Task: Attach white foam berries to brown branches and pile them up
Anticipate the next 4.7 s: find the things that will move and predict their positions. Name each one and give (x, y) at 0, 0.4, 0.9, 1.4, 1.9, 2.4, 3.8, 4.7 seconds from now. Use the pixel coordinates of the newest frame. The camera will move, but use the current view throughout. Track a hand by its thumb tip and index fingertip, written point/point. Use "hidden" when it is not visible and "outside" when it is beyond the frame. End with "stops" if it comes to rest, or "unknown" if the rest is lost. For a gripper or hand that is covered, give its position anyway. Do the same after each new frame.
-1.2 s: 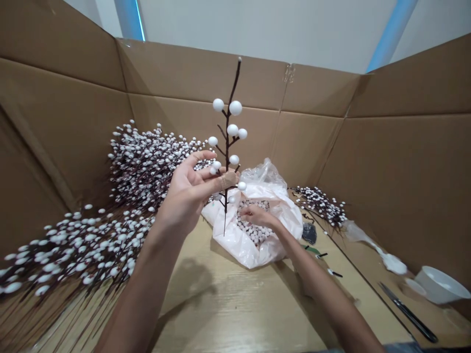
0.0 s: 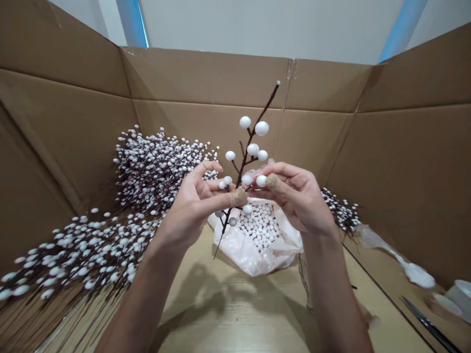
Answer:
brown branch with white berries: (242, 171) (244, 175) (244, 175) (242, 175) (239, 174) (239, 173) (216, 173) (197, 183)
white foam berry: (261, 181) (259, 185) (255, 187) (251, 186) (246, 186) (248, 184) hidden hidden
left hand: (247, 195)/(225, 169) (248, 197)/(225, 170) (251, 196)/(219, 167) (250, 196)/(216, 160) (249, 194)/(213, 161) (247, 193)/(214, 162) (221, 170)/(202, 158) (196, 159)/(180, 148)
right hand: (267, 180)/(261, 177) (261, 186)/(257, 180) (255, 187)/(252, 183) (252, 186)/(250, 182) (248, 187)/(246, 182) (252, 184)/(247, 179) (222, 230)/(220, 227) (221, 228)/(220, 239)

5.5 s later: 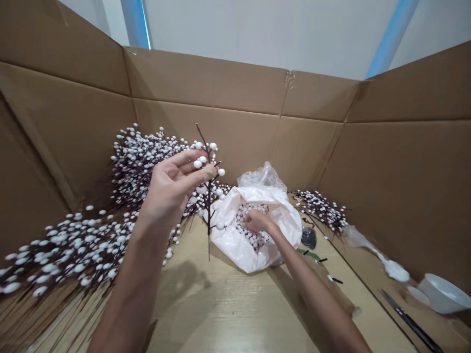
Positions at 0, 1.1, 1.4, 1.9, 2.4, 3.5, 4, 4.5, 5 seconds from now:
brown branch with white berries: (210, 189) (218, 197) (219, 197) (226, 200) (238, 204) (233, 205) (234, 208) (227, 200) (229, 207)
white foam berry: hidden (253, 192) (248, 186) (257, 180) (257, 179) (249, 183) (251, 181) hidden hidden
left hand: (217, 170)/(209, 157) (228, 176)/(221, 164) (229, 175)/(221, 164) (237, 182)/(229, 171) (250, 189)/(241, 177) (251, 188)/(239, 179) (247, 192)/(240, 173) (228, 173)/(226, 166) (229, 170)/(224, 167)
right hand: (244, 228)/(248, 231) (250, 189)/(246, 195) (248, 182)/(239, 183) (261, 174)/(254, 177) (261, 175)/(259, 176) (250, 181)/(246, 179) (253, 176)/(249, 179) (237, 187)/(235, 187) (244, 196)/(238, 192)

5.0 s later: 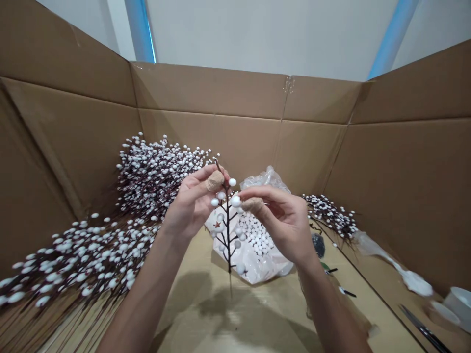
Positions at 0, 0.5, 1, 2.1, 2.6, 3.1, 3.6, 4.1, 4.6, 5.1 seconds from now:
brown branch with white berries: (228, 216) (218, 238) (215, 243) (211, 234) (205, 245) (220, 246) (224, 246) (220, 246) (218, 241) (216, 244)
white foam berry: hidden hidden hidden hidden hidden (264, 189) (263, 190) (256, 196) (250, 195) (247, 197)
left hand: (228, 177)/(224, 174) (218, 207)/(207, 194) (214, 217)/(202, 200) (219, 197)/(223, 186) (227, 201)/(229, 190) (249, 210)/(251, 207) (257, 214)/(256, 214) (256, 213)/(256, 215) (252, 209)/(250, 211) (253, 210)/(250, 207)
right hand: (244, 204)/(238, 200) (255, 215)/(243, 217) (276, 199)/(264, 206) (241, 225)/(246, 229) (247, 223)/(246, 228) (269, 190)/(263, 186) (269, 191)/(263, 186) (262, 198)/(254, 191) (253, 200)/(249, 190) (248, 200)/(244, 193)

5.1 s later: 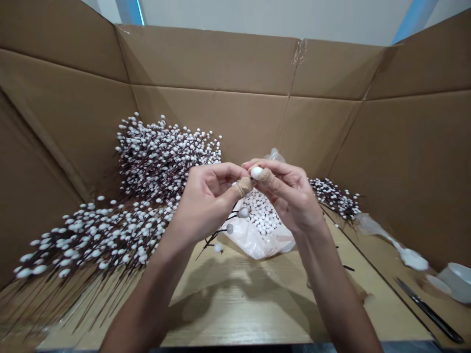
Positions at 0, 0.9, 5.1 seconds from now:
white foam berry: (256, 173) (246, 154) hidden
left hand: (262, 187)/(259, 184) (249, 172)/(246, 166) (256, 246)/(243, 257)
right hand: (258, 176)/(253, 169) (241, 231)/(233, 212) unknown

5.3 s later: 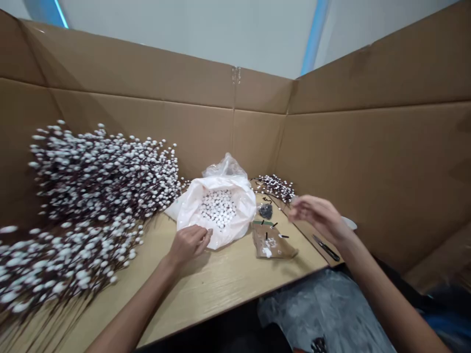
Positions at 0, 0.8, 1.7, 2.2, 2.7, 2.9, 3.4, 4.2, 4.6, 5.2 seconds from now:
brown branch with a few white berries: hidden hidden (279, 178) (259, 155) (233, 159) (222, 184) (213, 203) stops
left hand: (209, 231)/(205, 243) (206, 227)/(211, 231) (208, 229)/(213, 233) (216, 227)/(216, 226) (208, 221)/(211, 211) (212, 227)/(217, 218) (218, 243)/(217, 251) (216, 237)/(215, 247) stops
right hand: (295, 198)/(287, 200) (286, 188)/(287, 187) (287, 168)/(285, 168) (273, 144)/(273, 142) (248, 133)/(247, 135) (230, 158)/(228, 160) (217, 175)/(210, 171) (220, 209)/(220, 215) (213, 216)/(215, 222) (210, 221)/(211, 226)

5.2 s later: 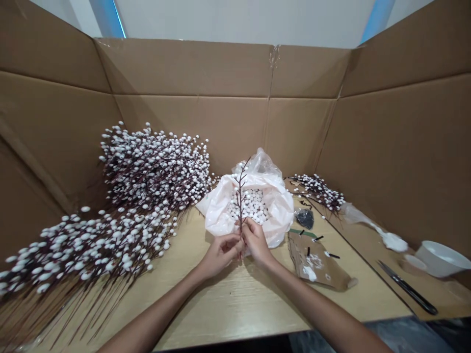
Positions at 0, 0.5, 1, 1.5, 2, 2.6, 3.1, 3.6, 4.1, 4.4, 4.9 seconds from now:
left hand: (248, 242)/(246, 252) (248, 242)/(247, 248) (248, 243)/(246, 247) (247, 242)/(245, 246) (248, 243)/(245, 248) (249, 244)/(247, 250) (244, 240)/(243, 240) (248, 246)/(247, 245) stops
right hand: (239, 223)/(241, 229) (239, 226)/(239, 227) (239, 228)/(237, 231) (238, 229)/(237, 231) (240, 230)/(237, 231) (239, 230)/(237, 231) (284, 209)/(282, 207) (335, 249)/(328, 246) (333, 256)/(337, 260) (333, 253)/(342, 260) (337, 249)/(343, 257)

